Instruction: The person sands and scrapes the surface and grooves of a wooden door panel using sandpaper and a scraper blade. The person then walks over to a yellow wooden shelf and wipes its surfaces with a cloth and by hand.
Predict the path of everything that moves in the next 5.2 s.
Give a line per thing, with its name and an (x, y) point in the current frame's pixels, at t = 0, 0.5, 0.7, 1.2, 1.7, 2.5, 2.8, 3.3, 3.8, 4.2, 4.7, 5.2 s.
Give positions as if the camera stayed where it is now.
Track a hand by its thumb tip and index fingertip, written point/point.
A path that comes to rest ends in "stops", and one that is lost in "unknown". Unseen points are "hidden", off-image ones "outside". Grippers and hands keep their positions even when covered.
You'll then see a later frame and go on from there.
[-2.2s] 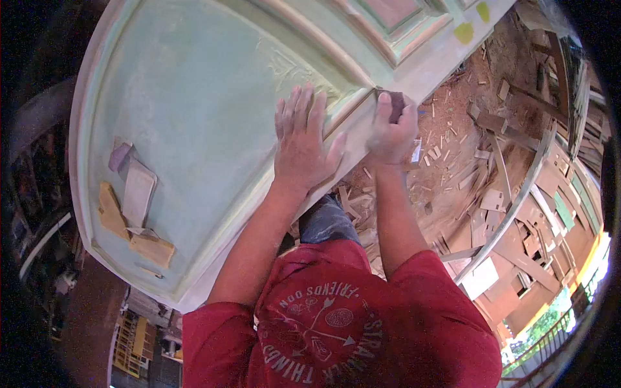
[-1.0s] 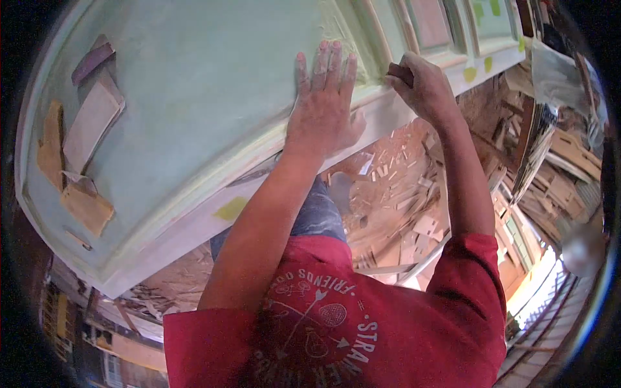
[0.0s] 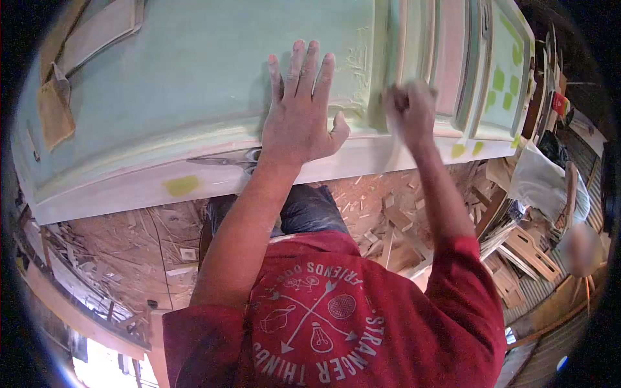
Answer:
folded dark purple sandpaper: (399, 98) (394, 101) (395, 110) (395, 108) (389, 109) (382, 111) (384, 107) (384, 104) (388, 98) (381, 113) (384, 110) (388, 107)
right hand: (387, 87)/(401, 91) (385, 102)/(399, 101) (384, 110)/(399, 109) (387, 112)/(400, 105) (385, 107)/(391, 102) (385, 112)/(387, 106) (387, 103)/(388, 99) (389, 108)/(391, 100) (391, 108)/(390, 100) (384, 117)/(385, 112) (387, 114)/(388, 108) (387, 116)/(392, 110)

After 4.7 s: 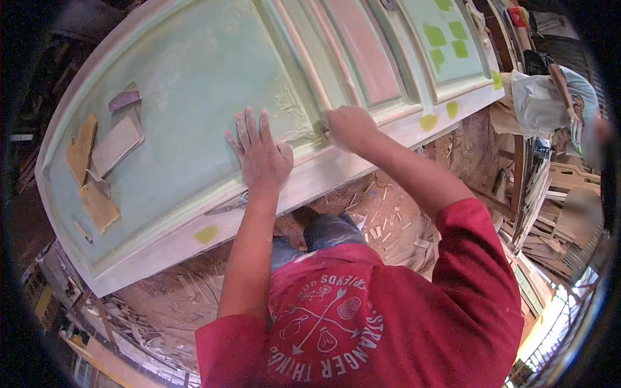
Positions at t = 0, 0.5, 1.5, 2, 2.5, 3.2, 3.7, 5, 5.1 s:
folded dark purple sandpaper: (325, 125) (327, 121) (339, 111) (317, 89) (305, 54) (333, 125) (335, 126) (282, 20) (293, 38)
right hand: (329, 127)/(328, 122) (328, 129)/(332, 122) (331, 124)/(344, 119) (308, 94)/(320, 88) (295, 58)/(307, 55) (324, 125)/(330, 117) (326, 123)/(332, 116) (280, 24)/(284, 20) (288, 37)/(293, 34)

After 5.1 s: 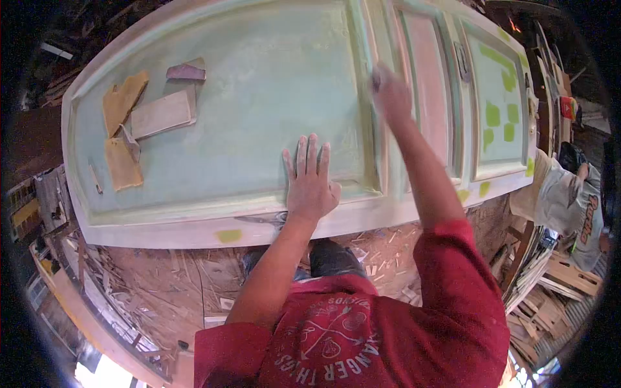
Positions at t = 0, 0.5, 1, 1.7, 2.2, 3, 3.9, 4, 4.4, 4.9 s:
folded dark purple sandpaper: (376, 81) outside outside (371, 45) (378, 91) (379, 147) (430, 252) (424, 254) (416, 259) (406, 260)
left hand: (328, 183)/(324, 143) (331, 186)/(322, 142) (331, 187)/(322, 142) (332, 188)/(323, 143) (329, 185)/(325, 141) (328, 183)/(332, 143) (383, 200)/(401, 175) (404, 204)/(421, 178) (399, 193)/(419, 194) (413, 166)/(420, 155)
right hand: (372, 79)/(377, 77) outside outside outside (370, 89)/(377, 89) (378, 147)/(382, 141) (427, 242)/(426, 247) (421, 245)/(421, 249) (413, 255)/(416, 254) (402, 254)/(406, 252)

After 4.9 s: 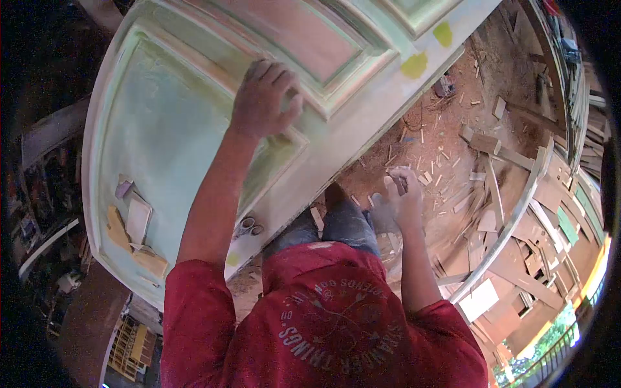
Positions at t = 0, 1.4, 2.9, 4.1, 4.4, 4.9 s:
folded dark purple sandpaper: (399, 183) (485, 104) (333, 133) stops
slotted metal scraper blade: outside outside hidden (408, 35) (385, 36) (376, 49)
left hand: (296, 97)/(293, 80) (367, 114)/(340, 96) (333, 128)/(323, 117) stops
right hand: (388, 180)/(393, 174) (480, 107)/(481, 100) outside (421, 39)/(412, 34) (402, 33)/(385, 30) (395, 38)/(380, 41)

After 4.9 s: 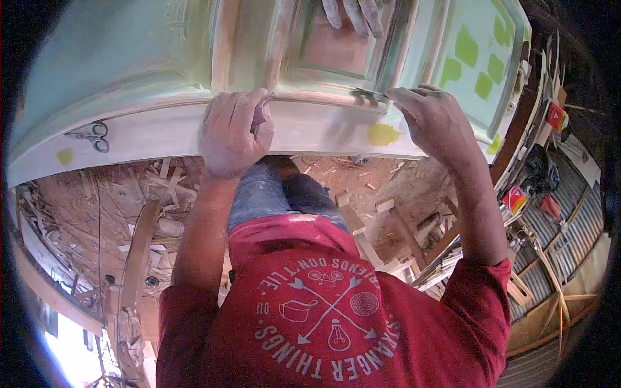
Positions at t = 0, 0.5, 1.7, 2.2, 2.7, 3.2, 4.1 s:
folded dark purple sandpaper: (260, 114) (262, 114) (262, 116) (265, 112) (267, 111) (267, 112) (262, 129)
slotted metal scraper blade: (380, 95) (372, 91) (392, 94) (370, 93) (362, 94) (361, 92) (359, 89)
left hand: (263, 107)/(265, 90) (263, 109)/(262, 91) (263, 109)/(263, 92) (262, 108)/(260, 91) (261, 109)/(259, 90) (262, 109)/(260, 90) (357, 112)/(363, 76)
right hand: (408, 108)/(393, 95) (397, 99)/(390, 95) (409, 114)/(406, 90) (401, 103)/(400, 100) (391, 98)/(391, 99) (392, 98)/(393, 99) (379, 100)/(384, 100)

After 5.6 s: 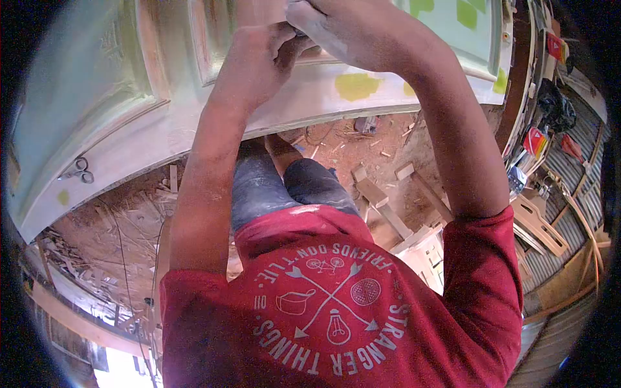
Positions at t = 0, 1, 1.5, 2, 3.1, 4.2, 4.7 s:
slotted metal scraper blade: (303, 37) hidden hidden (325, 28) hidden hidden (379, 63)
left hand: (300, 49)/(297, 31) (303, 46)/(302, 38) (306, 50)/(303, 42) (310, 37)/(311, 25) (300, 40)/(301, 31) (305, 64)/(304, 52) (272, 58)/(275, 41)
right hand: (296, 10)/(319, 22) outside outside/(301, 7) outside outside/(305, 13) (300, 4)/(318, 19) (371, 83)/(383, 56)

